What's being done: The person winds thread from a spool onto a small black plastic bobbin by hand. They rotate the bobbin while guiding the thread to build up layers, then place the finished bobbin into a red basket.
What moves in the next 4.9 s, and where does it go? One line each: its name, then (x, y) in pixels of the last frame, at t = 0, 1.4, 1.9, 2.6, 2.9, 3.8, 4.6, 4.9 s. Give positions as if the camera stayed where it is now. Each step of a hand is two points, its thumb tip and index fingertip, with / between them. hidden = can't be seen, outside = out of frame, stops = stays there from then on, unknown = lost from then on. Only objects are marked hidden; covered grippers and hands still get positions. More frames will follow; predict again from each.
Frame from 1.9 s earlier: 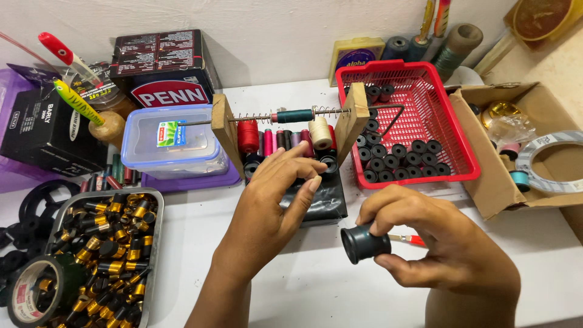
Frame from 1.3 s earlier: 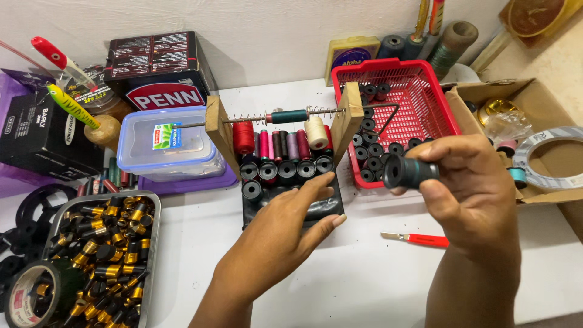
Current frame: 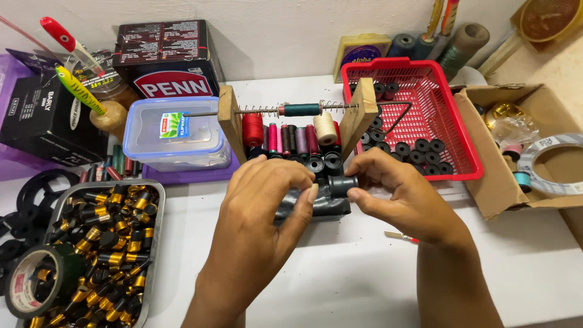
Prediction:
black plastic bobbin with teal thread: (343, 186) (373, 231) (413, 172) (367, 165) (342, 184) (336, 209) (358, 233) (390, 246)
left hand: (311, 193)/(308, 192) (328, 185)/(316, 193) (346, 220)/(337, 179) (335, 239)/(333, 238) (320, 211)/(317, 209) (306, 175)/(303, 181) (316, 176)/(314, 181) (324, 184)/(326, 188)
right hand: (351, 195)/(350, 179) (389, 246)/(396, 228) (430, 183)/(438, 161) (376, 171)/(376, 156) (349, 194)/(350, 178) (344, 219)/(342, 202) (368, 250)/(367, 226) (403, 265)/(406, 237)

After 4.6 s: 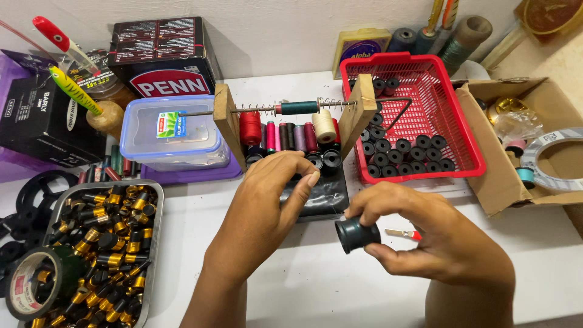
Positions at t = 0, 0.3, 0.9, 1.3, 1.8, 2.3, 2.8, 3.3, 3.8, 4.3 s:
black plastic bobbin with teal thread: (357, 233) (390, 246) (431, 179) (407, 147) (373, 158) (344, 180) (336, 199) (338, 211) (342, 224) (375, 249)
left hand: (314, 176)/(313, 180) (323, 184)/(325, 187) (340, 224)/(339, 178) (353, 261)/(352, 219) (332, 241)/(329, 241) (302, 196)/(301, 197) (292, 171)/(294, 173) (296, 168)/(298, 171) (301, 167)/(301, 173) (317, 181)/(313, 186)
right hand: (367, 250)/(367, 226) (403, 266)/(406, 237) (448, 192)/(458, 164) (422, 146)/(424, 135) (382, 158)/(384, 150) (350, 184)/(353, 173) (343, 210)/(341, 193) (343, 224)/(342, 207) (351, 238)/(346, 221) (384, 267)/(384, 244)

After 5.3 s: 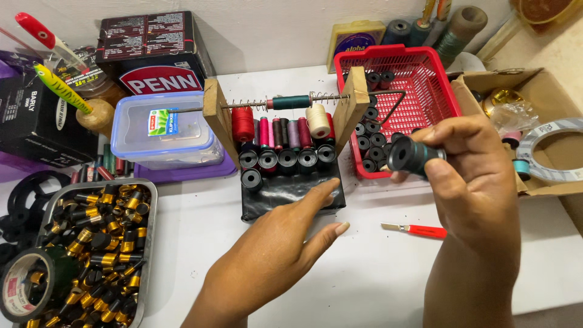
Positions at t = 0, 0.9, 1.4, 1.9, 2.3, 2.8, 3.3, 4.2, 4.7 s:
black plastic bobbin with teal thread: (415, 158) (354, 162) (332, 191) (329, 207) (333, 216) (357, 239) (383, 236) (400, 143) (368, 154)
left hand: (341, 229)/(337, 185) (321, 223)/(322, 224) (295, 183)/(295, 182) (295, 168)/(295, 171) (297, 166)/(295, 168) (306, 173)/(302, 178) (319, 183)/(310, 194) (341, 238)/(335, 225) (335, 230)/(324, 235)
right hand: (432, 161)/(435, 141) (360, 164)/(362, 152) (336, 201)/(338, 185) (333, 220)/(334, 203) (339, 229)/(337, 211) (362, 259)/(363, 234) (395, 257)/(397, 228) (413, 142)/(413, 133) (380, 151)/(380, 145)

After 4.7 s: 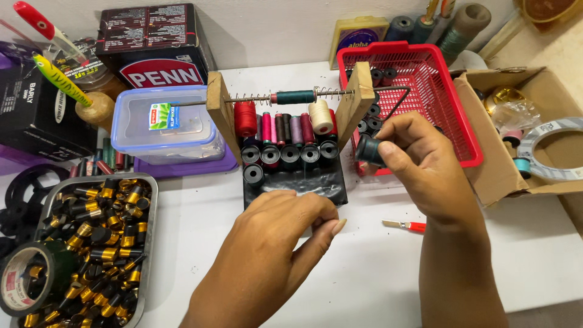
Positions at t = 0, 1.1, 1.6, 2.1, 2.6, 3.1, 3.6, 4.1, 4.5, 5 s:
black plastic bobbin with teal thread: (372, 150) (336, 186) (335, 199) (338, 210) (377, 246) (406, 226) (410, 151) (375, 149) (342, 180) (332, 209)
left hand: (340, 225)/(329, 231) (301, 178)/(298, 178) (303, 171)/(298, 174) (304, 169)/(300, 172) (322, 187)/(311, 195) (335, 203)/(330, 186) (353, 236)/(349, 191) (337, 228)/(335, 229) (312, 200)/(314, 201) (305, 179)/(303, 182)
right hand: (384, 147)/(383, 141) (339, 194)/(343, 183) (338, 211)/(335, 192) (343, 225)/(339, 207) (387, 265)/(381, 238) (425, 243)/(416, 210) (426, 147)/(424, 133) (386, 145)/(384, 137) (345, 187)/(345, 170) (335, 222)/(332, 202)

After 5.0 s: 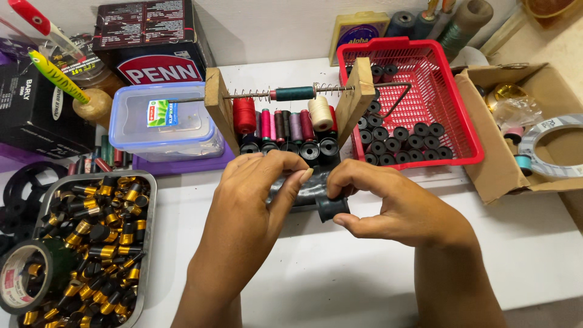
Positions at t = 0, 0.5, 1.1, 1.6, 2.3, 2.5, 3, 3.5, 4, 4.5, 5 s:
black plastic bobbin with teal thread: (332, 207) (331, 205) (334, 202) (340, 207) (393, 188) (395, 167) (377, 149) (336, 191) (336, 215) (339, 218) (359, 215)
left hand: (306, 176)/(303, 180) (304, 173)/(299, 176) (302, 171)/(300, 175) (303, 171)/(300, 170) (339, 208)/(331, 154) (349, 224)/(335, 166) (343, 236)/(334, 225) (308, 187)/(307, 192) (304, 166)/(301, 172) (303, 163)/(300, 169) (314, 169)/(309, 177)
right hand: (335, 220)/(332, 200) (337, 220)/(335, 201) (340, 216)/(334, 190) (346, 222)/(344, 200) (402, 207)/(412, 170) (404, 178)/(414, 147) (386, 154)/(386, 135) (339, 205)/(336, 185) (344, 230)/(338, 211) (348, 235)/(337, 204) (364, 232)/(362, 199)

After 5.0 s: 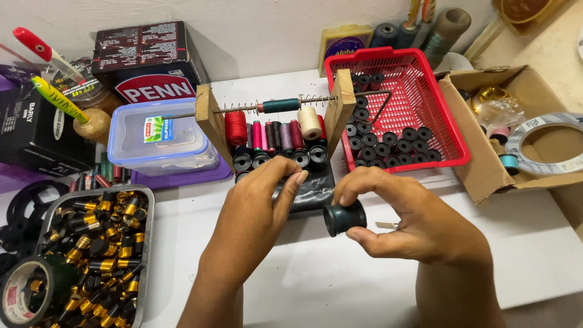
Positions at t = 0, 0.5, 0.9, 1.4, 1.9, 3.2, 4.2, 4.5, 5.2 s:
black plastic bobbin with teal thread: (344, 218) (371, 155) (353, 155) (323, 191) (322, 212) (379, 156) (317, 200) (315, 210) (348, 235)
left hand: (301, 176)/(297, 184) (326, 203)/(318, 211) (324, 218)/(321, 223) (296, 193)/(294, 194) (292, 177)/(288, 180) (343, 244)/(332, 201) (284, 196)/(287, 194) (284, 182)/(282, 185) (298, 177)/(299, 180)
right hand: (350, 234)/(346, 202) (383, 159)/(380, 140) (361, 159)/(358, 144) (327, 198)/(325, 185) (327, 225)/(322, 204) (391, 160)/(391, 137) (321, 215)/(318, 192) (321, 224)/(316, 203) (356, 253)/(356, 224)

